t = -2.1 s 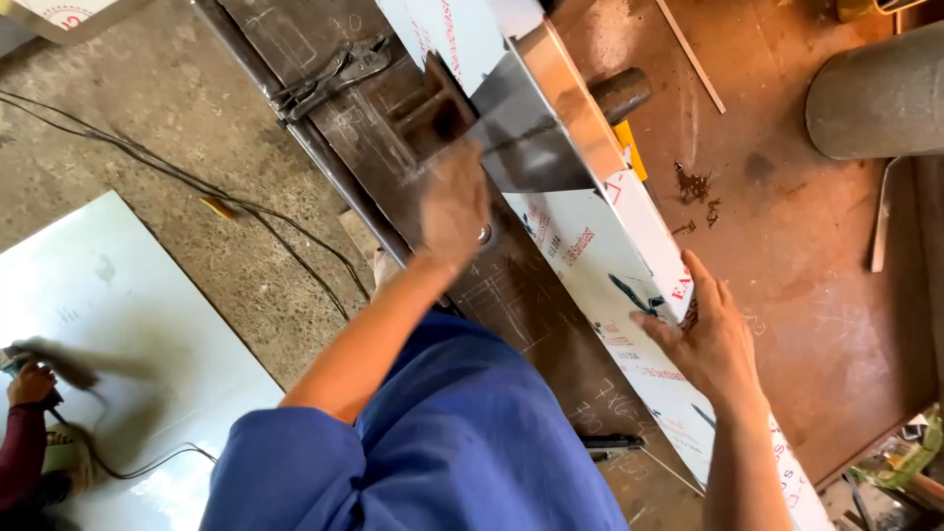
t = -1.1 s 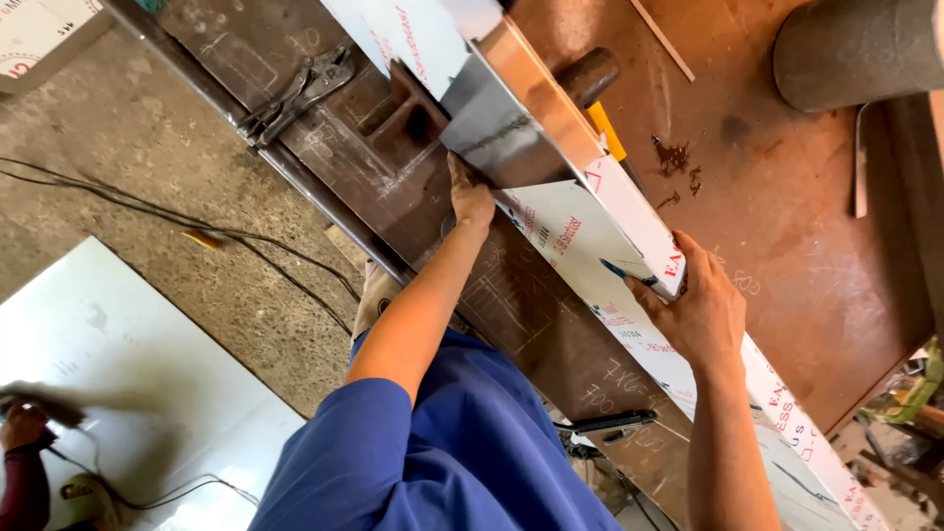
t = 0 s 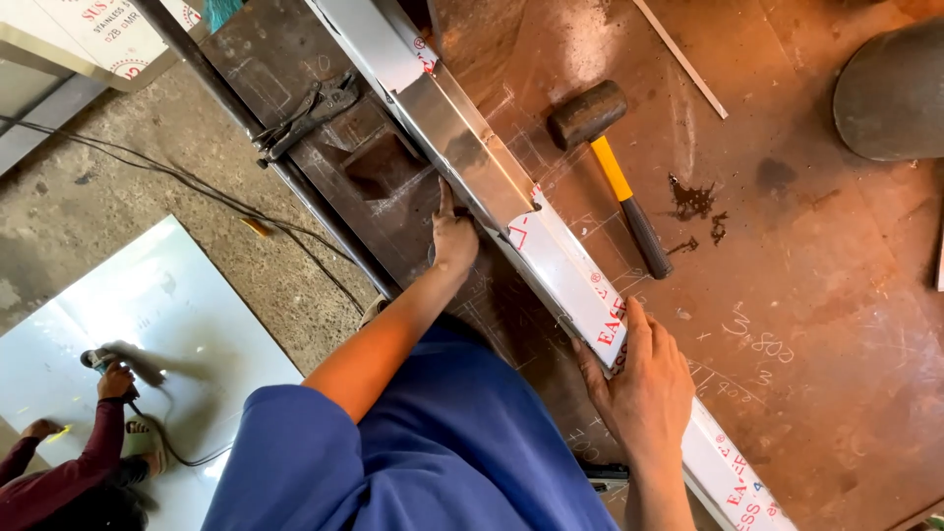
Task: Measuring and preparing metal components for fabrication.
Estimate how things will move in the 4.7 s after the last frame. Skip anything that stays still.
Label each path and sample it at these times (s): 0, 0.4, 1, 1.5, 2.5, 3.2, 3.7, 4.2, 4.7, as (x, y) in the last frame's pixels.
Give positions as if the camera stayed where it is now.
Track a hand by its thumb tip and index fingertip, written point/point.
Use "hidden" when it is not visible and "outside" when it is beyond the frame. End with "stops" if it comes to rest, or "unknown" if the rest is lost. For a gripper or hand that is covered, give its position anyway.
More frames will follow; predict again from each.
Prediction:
long folded stainless steel panel with printed film: (509, 199) (509, 201) (496, 197) (487, 197) (541, 215) (519, 206) (506, 196) (494, 184) (487, 187)
left hand: (462, 222)/(441, 180) (477, 230)/(441, 176) (470, 236)/(449, 187) (477, 228)/(459, 185) (466, 143)/(480, 128) (430, 125)/(456, 122) (420, 150)/(441, 128) (423, 156)/(447, 128) (430, 135)/(439, 130)
right hand: (578, 343)/(636, 298) (575, 348)/(628, 304) (589, 362)/(631, 320) (596, 364)/(632, 326) (531, 289)/(587, 270) (522, 294)/(585, 279) (519, 298)/(579, 291) stops

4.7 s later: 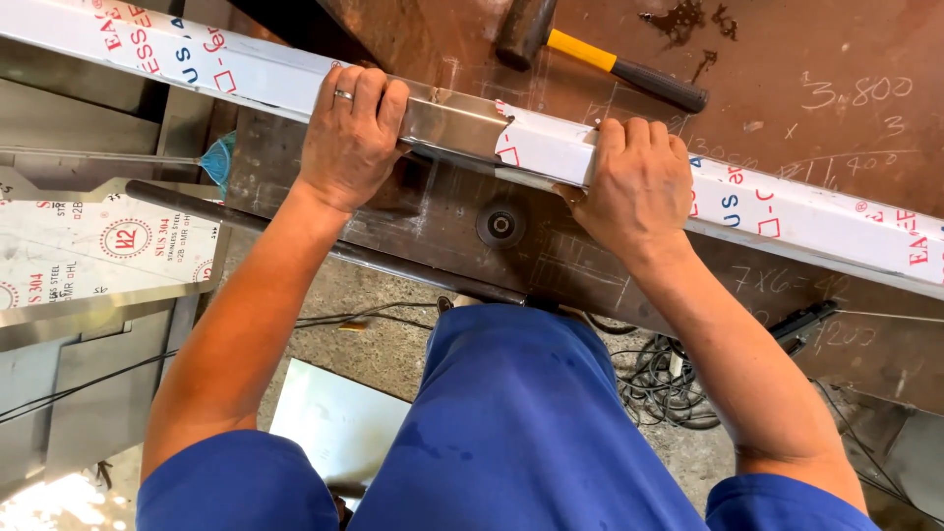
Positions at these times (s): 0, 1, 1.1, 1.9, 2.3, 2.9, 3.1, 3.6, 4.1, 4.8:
long folded stainless steel panel with printed film: (479, 136) (507, 123) (501, 117) (533, 78) (555, 122) stops
left hand: (390, 105)/(391, 91) (419, 187)/(402, 144) (461, 298)/(443, 276) (396, 424)/(384, 410) (331, 430)/(319, 417) (433, 343)/(428, 322) (466, 313)/(461, 286) (469, 318)/(477, 293) (417, 309)/(417, 288) (387, 285)/(381, 310)
right hand: (564, 186)/(606, 136) (560, 185)/(604, 131) (563, 185)/(604, 123) (570, 174)/(612, 86) (366, 286)/(377, 251) (546, 360)/(562, 344) (603, 362)/(623, 353) (504, 382)/(523, 371) (513, 339)/(533, 328) (534, 309)/(543, 293)

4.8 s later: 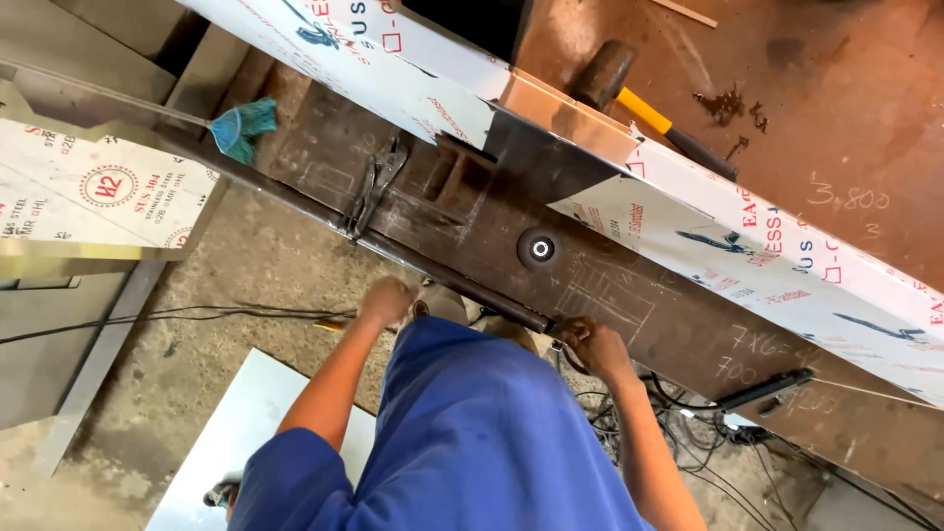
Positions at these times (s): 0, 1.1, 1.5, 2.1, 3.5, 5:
left hand: (419, 287)/(405, 311) (412, 292)/(398, 292) (499, 356)/(494, 347) (540, 438)/(526, 423) outside outside
right hand: (565, 334)/(572, 321) (450, 377)/(450, 392) (458, 427)/(457, 428) outside outside outside

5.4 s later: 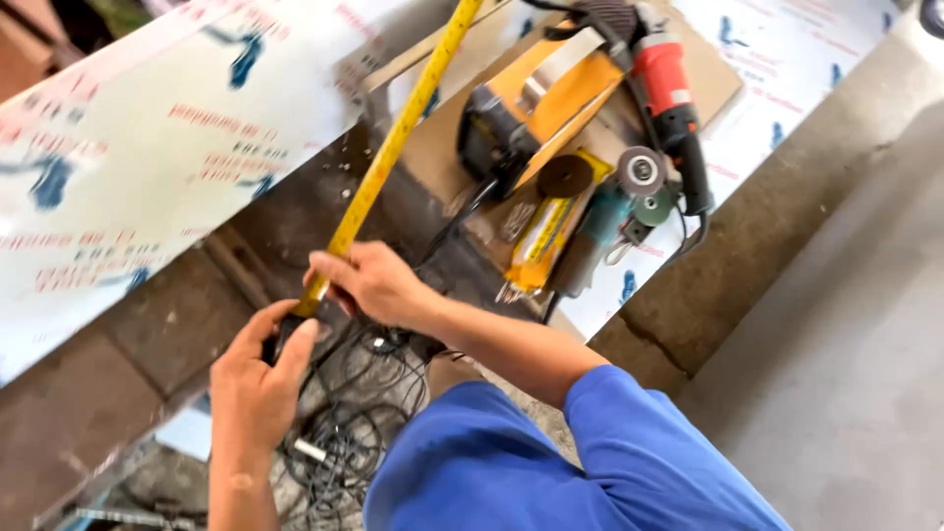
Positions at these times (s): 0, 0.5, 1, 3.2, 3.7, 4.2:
black tape measure with yellow blade: (288, 336) (280, 170) (176, 178) hidden hidden hidden
left hand: (307, 332)/(291, 312) (315, 163)/(292, 148) (221, 162)/(189, 147) unknown
right hand: (320, 253)/(317, 276) (410, 30)/(408, 65) outside outside outside unknown

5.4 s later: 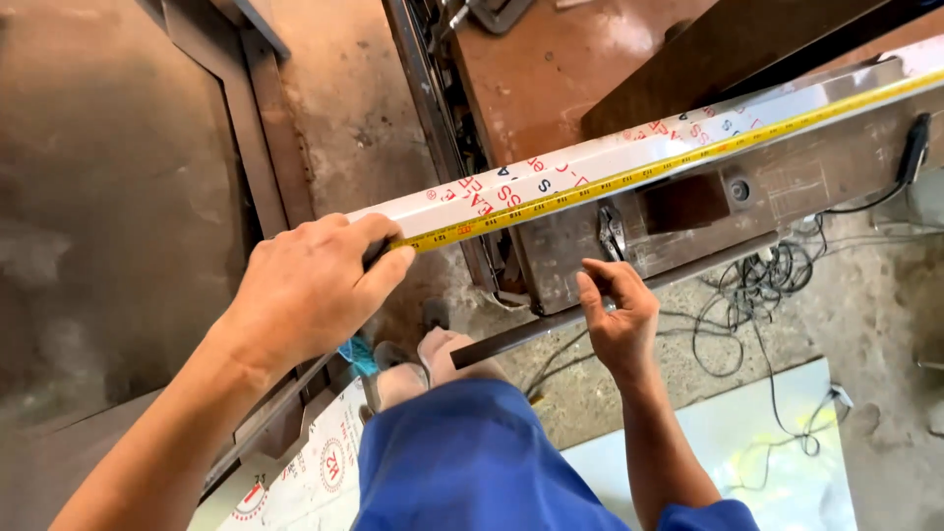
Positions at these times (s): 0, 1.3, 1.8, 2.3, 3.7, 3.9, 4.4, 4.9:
black tape measure with yellow blade: (372, 254) (270, 275) (215, 316) (272, 299) (222, 290) (219, 292) stops
small flat metal plate: (608, 302) hidden hidden hidden (370, 312) (369, 310) (371, 307) (370, 303)
left hand: (403, 264)/(389, 247) (282, 288)/(298, 256) (148, 272)/(160, 281) (283, 316)/(292, 278) (229, 285)/(248, 267) (226, 285)/(248, 270) (229, 285)/(251, 269) (241, 273)/(256, 267)
right hand: (582, 281)/(586, 266) (463, 303)/(467, 307) (467, 269)/(484, 265) (471, 287)/(480, 284) (363, 301)/(373, 305) (361, 300)/(369, 303) (361, 294)/(369, 299) (359, 291)/(367, 290)

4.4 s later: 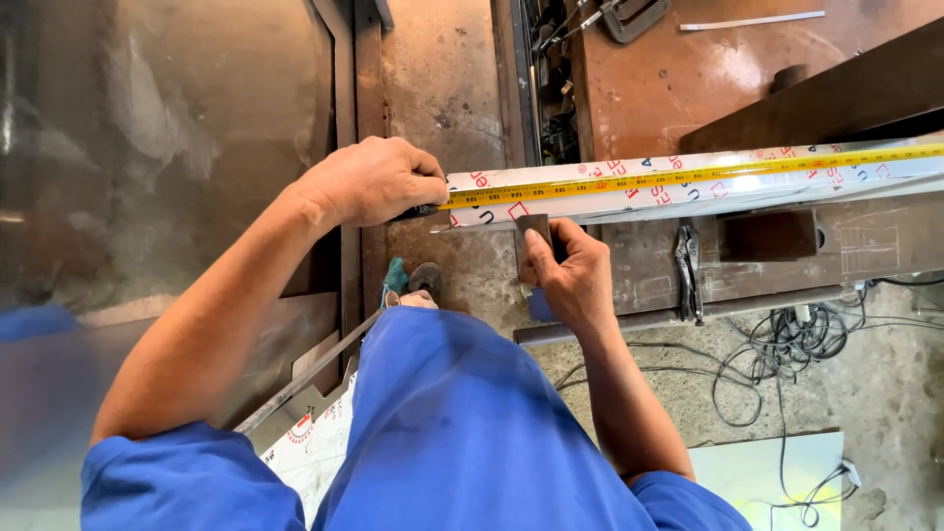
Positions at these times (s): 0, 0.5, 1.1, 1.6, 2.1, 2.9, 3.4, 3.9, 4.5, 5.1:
black tape measure with yellow blade: (417, 207) (405, 206) (395, 209) (383, 212) (398, 212) stops
small flat metal plate: (534, 248) (534, 244) (534, 233) (531, 210) (511, 203) (498, 205) stops
left hand: (440, 195)/(440, 190) (441, 190)/(437, 191) (431, 191)/(430, 204) (421, 188)/(415, 208) (441, 188)/(441, 207) (443, 189)/(442, 208) (443, 189)/(442, 210) stops
right hand: (530, 234)/(530, 241) (530, 230)/(531, 233) (520, 211)/(519, 212) (515, 197)/(512, 200) (503, 198)/(505, 205) (485, 195)/(490, 205) (484, 196)/(491, 208) (488, 194)/(491, 208) (482, 192)/(491, 203) (481, 190)/(499, 197)

